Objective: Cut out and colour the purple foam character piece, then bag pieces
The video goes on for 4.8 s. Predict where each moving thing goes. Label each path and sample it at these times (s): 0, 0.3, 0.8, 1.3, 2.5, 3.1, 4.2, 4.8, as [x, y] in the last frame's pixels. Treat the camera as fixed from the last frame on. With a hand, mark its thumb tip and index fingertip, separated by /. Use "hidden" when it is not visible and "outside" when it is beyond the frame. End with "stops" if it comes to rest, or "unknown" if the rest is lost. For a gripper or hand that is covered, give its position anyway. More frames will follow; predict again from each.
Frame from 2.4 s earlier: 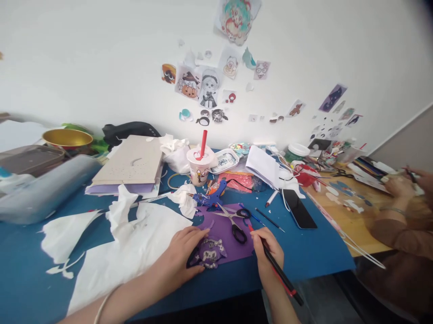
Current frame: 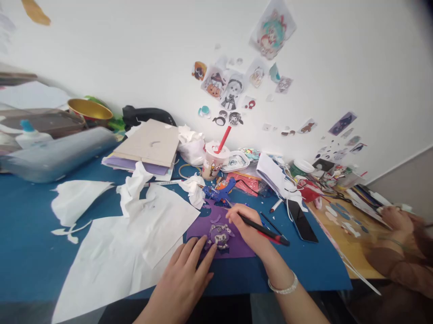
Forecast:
black and red pen: [257, 227] [247, 231] [242, 229] [241, 228] [242, 227] [242, 228] [244, 228] [246, 228]
left hand: [211, 267]/[218, 247] [220, 275]/[221, 247] [213, 272]/[219, 251] [212, 276]/[220, 253] [211, 273]/[218, 255] [210, 275]/[218, 253] [215, 276]/[216, 251] [216, 275]/[217, 251]
right hand: [229, 214]/[227, 222] [222, 229]/[231, 236] [221, 231]/[230, 241] stops

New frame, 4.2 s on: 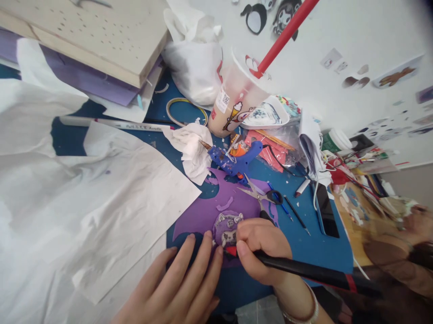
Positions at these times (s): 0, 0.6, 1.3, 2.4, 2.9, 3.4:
black and red pen: [301, 268] [303, 266] [302, 270] [295, 202] [318, 206] [326, 216]
right hand: [239, 238]/[260, 262] [240, 235]/[256, 259] [239, 232]/[256, 260] [300, 209]/[300, 211] [306, 216]/[292, 209] [235, 254]/[237, 213]

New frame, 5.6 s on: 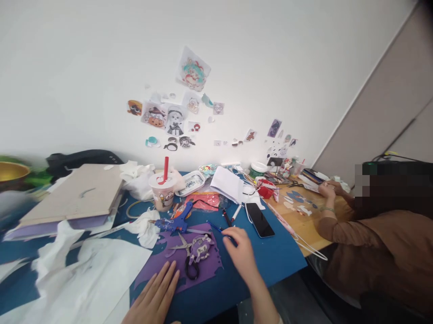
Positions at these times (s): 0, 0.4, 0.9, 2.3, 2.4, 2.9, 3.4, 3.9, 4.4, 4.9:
purple foam character piece: [200, 248] [200, 248] [200, 248] [187, 251] [193, 249] [197, 248] [198, 245] [204, 245] [203, 242] [211, 233]
left hand: [181, 316]/[185, 274] [174, 296]/[171, 258] [173, 285]/[174, 258] [183, 251]/[192, 251] [183, 249]/[190, 244] [180, 282]/[180, 250] [181, 287]/[182, 252] [186, 298]/[184, 256] [186, 295]/[188, 259] [198, 295]/[197, 252]
right hand: [229, 237]/[224, 235] [280, 230]/[279, 228] [287, 225]/[286, 221] [189, 250]/[186, 256] [201, 235]/[198, 242] [206, 247]/[206, 230] [202, 258]/[197, 236] [208, 256]/[206, 234] [208, 253]/[205, 234] [215, 246]/[215, 228]

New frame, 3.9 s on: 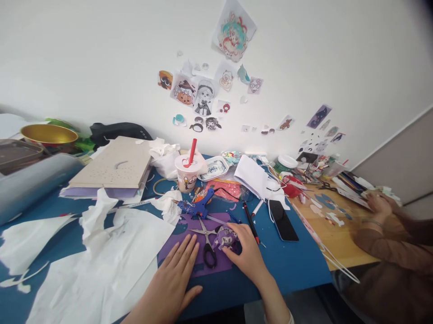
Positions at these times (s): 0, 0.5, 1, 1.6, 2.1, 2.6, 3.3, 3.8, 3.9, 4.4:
purple foam character piece: [226, 238] [226, 236] [235, 229] [233, 232] [232, 233] [231, 233] [226, 249] [226, 249] [226, 249] hidden
black-handled scissors: [206, 233] [206, 233] [206, 233] [206, 233] [206, 233] [206, 233] [206, 233] [204, 231] [205, 234] [190, 251]
left hand: [203, 282]/[205, 244] [203, 279]/[208, 247] [215, 283]/[217, 243] [211, 277]/[209, 239] [209, 276]/[208, 239] [209, 276]/[209, 240] [206, 272]/[214, 253] [207, 253]/[205, 252] [207, 253]/[209, 256] [208, 276]/[213, 243]
right hand: [227, 247]/[226, 225] [226, 244]/[226, 224] [234, 238]/[237, 221] [232, 240]/[234, 222] [230, 241]/[231, 223] [229, 243]/[230, 223] [232, 221]/[219, 225] [220, 228]/[215, 223] [222, 230]/[216, 228] [216, 255]/[202, 243]

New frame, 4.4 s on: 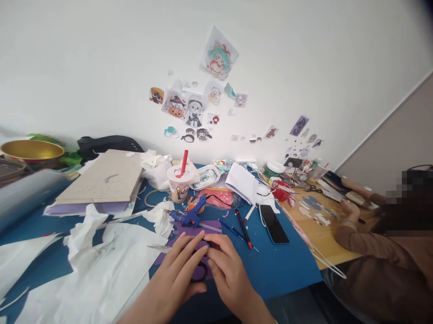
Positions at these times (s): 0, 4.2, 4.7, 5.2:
black eyeshadow palette: hidden [136, 250] [134, 262] [127, 261]
left hand: [202, 283]/[207, 249] [82, 283]/[74, 245] [76, 282]/[61, 267] [83, 218]/[72, 235]
right hand: [209, 261]/[196, 250] [191, 228]/[197, 212] [192, 214]/[194, 210] [163, 301]/[155, 271]

